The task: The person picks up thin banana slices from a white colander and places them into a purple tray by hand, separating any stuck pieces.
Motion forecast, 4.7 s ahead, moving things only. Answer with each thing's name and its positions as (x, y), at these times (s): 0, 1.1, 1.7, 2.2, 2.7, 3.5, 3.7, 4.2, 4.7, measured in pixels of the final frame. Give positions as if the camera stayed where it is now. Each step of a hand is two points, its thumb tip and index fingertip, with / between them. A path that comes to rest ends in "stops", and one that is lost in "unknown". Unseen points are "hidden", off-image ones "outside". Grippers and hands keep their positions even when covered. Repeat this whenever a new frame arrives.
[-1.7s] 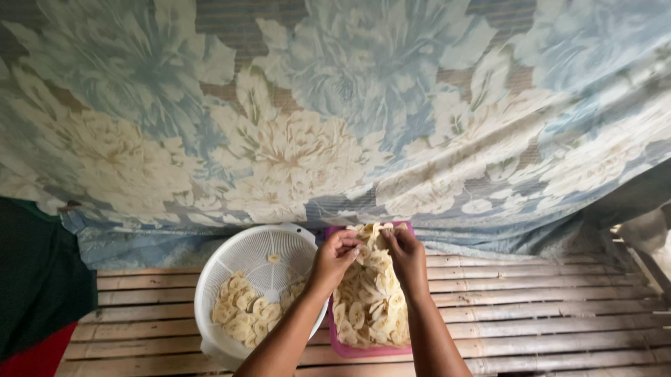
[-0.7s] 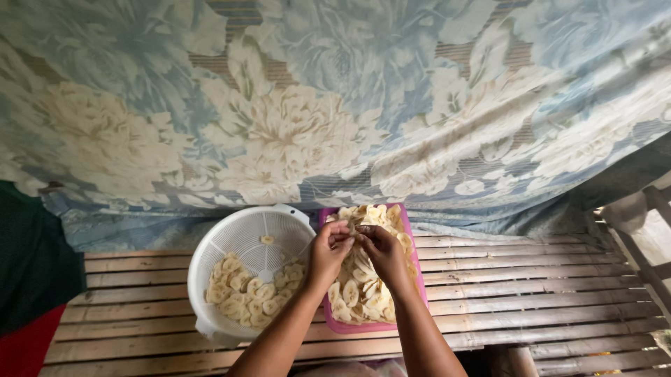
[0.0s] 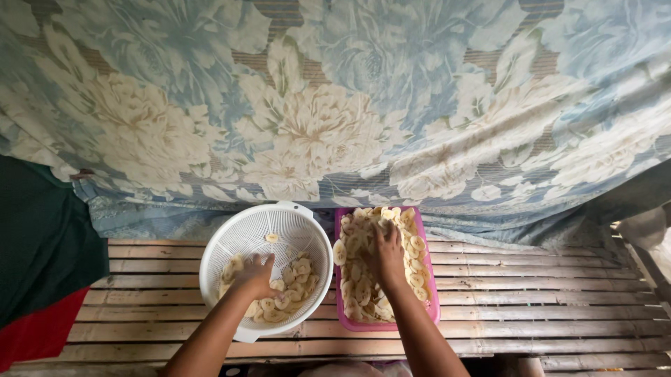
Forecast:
handful of banana slices: hidden (254, 288) (259, 289) (258, 257) (336, 231) (358, 239) (354, 238) (359, 229) (360, 227)
left hand: (282, 300)/(271, 254) (261, 295)/(250, 276) (255, 303)/(259, 283) (257, 251)/(260, 246) (322, 223)/(335, 218) (355, 247)/(352, 229) (356, 243)/(353, 227) (365, 235)/(361, 218) (363, 232)/(359, 217)
right hand: (360, 252)/(374, 222) (295, 327)/(294, 318) (293, 319)/(296, 317) (295, 332)/(281, 312) (361, 245)/(357, 233) (384, 241)/(381, 239) (398, 240)/(395, 233) (378, 235)/(380, 231) (385, 236)/(385, 230)

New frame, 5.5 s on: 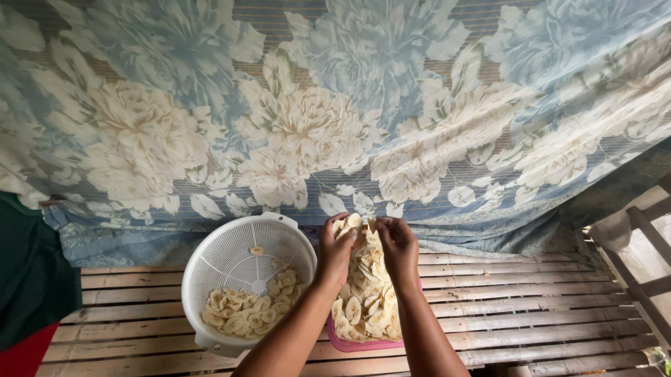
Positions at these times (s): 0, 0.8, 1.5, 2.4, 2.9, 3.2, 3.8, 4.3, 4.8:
handful of banana slices: (351, 226) (357, 226) (358, 229) (355, 223) (355, 218) (357, 213) (354, 211) (353, 218) (353, 218)
left hand: (355, 231)/(348, 215) (365, 232)/(354, 211) (360, 236)/(361, 228) (364, 227)/(361, 216) (366, 221)/(360, 212) (363, 218)/(360, 209) (361, 214)/(358, 207) (350, 219)/(356, 207) (355, 220)/(361, 215)
right hand: (380, 224)/(379, 221) (379, 225)/(378, 221) (381, 222)/(382, 217) (376, 217)/(377, 215) (371, 217)/(372, 213) (377, 212)/(377, 209) (374, 215)/(374, 211) (366, 217)/(366, 210) (364, 220)/(362, 207)

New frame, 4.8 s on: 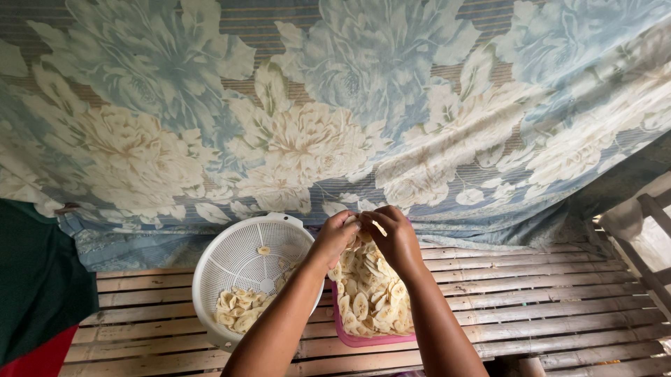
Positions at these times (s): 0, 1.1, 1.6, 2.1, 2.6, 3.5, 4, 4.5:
left hand: (359, 224)/(365, 219) (350, 220)/(361, 221) (356, 239)/(365, 223) (365, 233)/(364, 221) (362, 231)/(361, 218) (344, 228)/(351, 215) (352, 234)/(358, 218) (365, 229)/(358, 214)
right hand: (367, 226)/(365, 213) (391, 212)/(389, 207) (365, 240)/(366, 227) (371, 227)/(369, 222) (380, 225)/(380, 226) (381, 242)/(385, 240) (366, 245)/(367, 238) (381, 229)/(381, 226)

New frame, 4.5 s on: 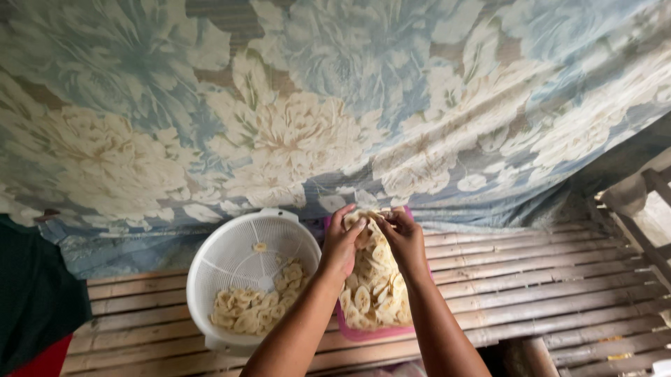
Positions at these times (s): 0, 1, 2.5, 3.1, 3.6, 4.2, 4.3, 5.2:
handful of banana slices: (356, 220) (360, 231) (365, 221) (349, 231) (353, 225) (354, 236) (357, 235) (364, 235)
left hand: (363, 221)/(355, 205) (362, 237)/(362, 222) (365, 215)/(367, 219) (343, 212)/(354, 220) (359, 235)/(350, 211) (351, 231)/(347, 214) (355, 229)/(351, 217) (361, 239)/(358, 223)
right hand: (380, 220)/(379, 216) (373, 238)/(376, 227) (396, 224)/(395, 221) (387, 225)/(383, 222) (370, 238)/(372, 226) (379, 239)/(391, 239) (376, 247)/(377, 235) (382, 237)/(382, 232)

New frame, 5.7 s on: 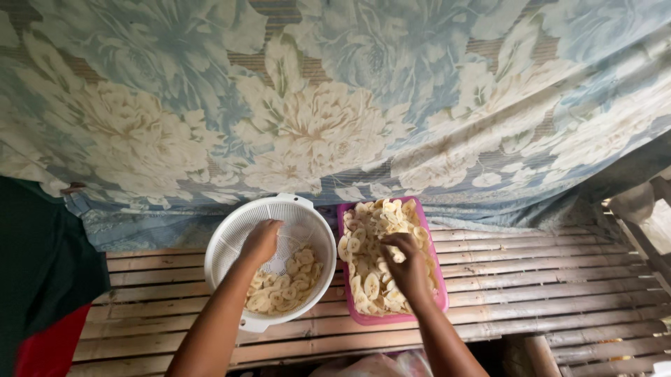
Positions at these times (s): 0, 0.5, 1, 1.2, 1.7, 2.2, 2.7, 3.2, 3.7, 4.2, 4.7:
handful of banana slices: hidden (262, 286) (282, 291) (280, 277) (292, 220) (296, 226) (290, 253) (292, 244) (298, 248) (298, 258) (298, 258)
small clump of banana slices: hidden hidden hidden hidden hidden hidden hidden hidden hidden (324, 229) (356, 232)
left hand: (276, 235)/(282, 224) (274, 287)/(251, 269) (265, 320)/(276, 292) (268, 291)/(279, 277) (269, 236)/(276, 223) (276, 242)/(280, 226) (287, 255)/(290, 240) (282, 245)/(283, 230) (286, 253)/(290, 237) (297, 249)/(292, 234) (347, 230)/(350, 224)
right hand: (381, 249)/(379, 241) (307, 309)/(300, 291) (312, 318)/(307, 301) (313, 320)/(307, 299) (339, 258)/(335, 228) (370, 252)/(366, 244) (305, 235)/(303, 232) (356, 236)/(357, 224) (337, 234)/(334, 226) (328, 224)/(325, 226) (365, 228)/(361, 229)

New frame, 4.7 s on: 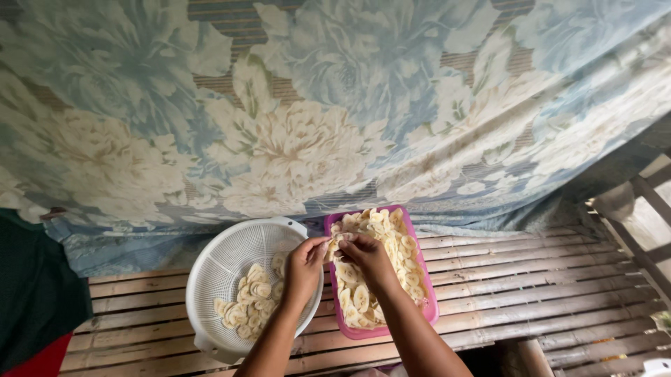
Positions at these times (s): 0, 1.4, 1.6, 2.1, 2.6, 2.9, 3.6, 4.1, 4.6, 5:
small clump of banana slices: (335, 246) (379, 264) hidden hidden hidden hidden hidden hidden hidden hidden
handful of banana slices: hidden (279, 262) (279, 262) (289, 266) (287, 263) (286, 240) (320, 240) (329, 246) (334, 246) (341, 244)
left hand: (326, 245)/(330, 239) (374, 272)/(379, 260) (327, 254)/(332, 247) (293, 270)/(282, 249) (292, 267)/(282, 248) (287, 238)/(287, 233) (331, 250)/(325, 235) (334, 251)/(330, 239) (338, 244)/(340, 234) (339, 249)/(348, 236)
right hand: (344, 242)/(341, 243) (381, 266)/(381, 259) (383, 266)/(385, 263) (381, 265)/(381, 264) (374, 261)/(373, 256) (360, 258)/(356, 251) (344, 249)/(341, 244) (374, 249)/(373, 239) (380, 248)/(377, 245) (361, 240)/(360, 225)

